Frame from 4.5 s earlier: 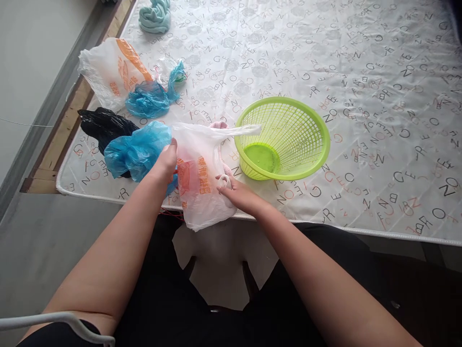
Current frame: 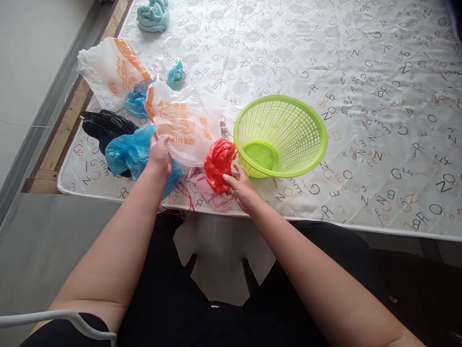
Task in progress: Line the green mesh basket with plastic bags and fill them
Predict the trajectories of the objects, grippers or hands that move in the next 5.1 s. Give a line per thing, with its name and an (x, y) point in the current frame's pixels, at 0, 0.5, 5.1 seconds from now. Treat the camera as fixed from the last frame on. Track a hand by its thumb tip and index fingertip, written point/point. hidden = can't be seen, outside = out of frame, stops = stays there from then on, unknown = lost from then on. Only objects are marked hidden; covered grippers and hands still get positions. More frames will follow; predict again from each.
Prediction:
white plastic bag with orange print: (187, 130) (189, 126) (288, 117)
crumpled red plastic bag: (220, 164) (215, 160) (228, 183)
right hand: (223, 175)/(230, 162) (227, 169)/(230, 161) (292, 143)/(280, 159)

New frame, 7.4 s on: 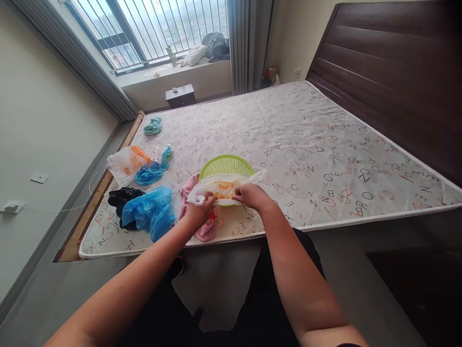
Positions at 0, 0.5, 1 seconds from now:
left hand: (211, 203)/(216, 200) (213, 204)/(207, 191) (200, 187)/(194, 176)
right hand: (233, 198)/(238, 200) (242, 189)/(250, 182) (239, 190)/(237, 185)

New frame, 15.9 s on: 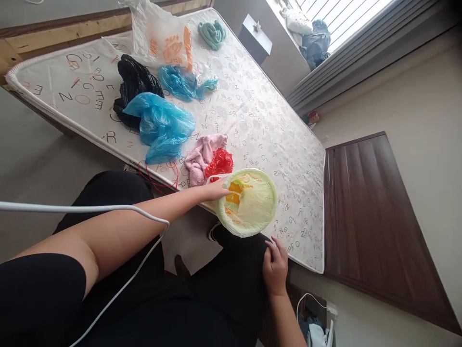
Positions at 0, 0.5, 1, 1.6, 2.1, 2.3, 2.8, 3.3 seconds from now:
white plastic bag with orange print: (245, 201) (239, 197) (238, 198) (244, 193) (248, 190) stops
green mesh basket: (247, 203) (240, 198) (239, 200) (245, 195) (249, 192) stops
left hand: (230, 194)/(239, 187) (223, 189)/(224, 181) (222, 186)/(219, 181) unknown
right hand: (269, 250)/(265, 243) (264, 253)/(258, 246) (265, 255)/(259, 248) (260, 249)/(254, 242) (259, 249)/(254, 242) (259, 248)/(254, 242) (259, 249)/(257, 245) (260, 248)/(253, 240)

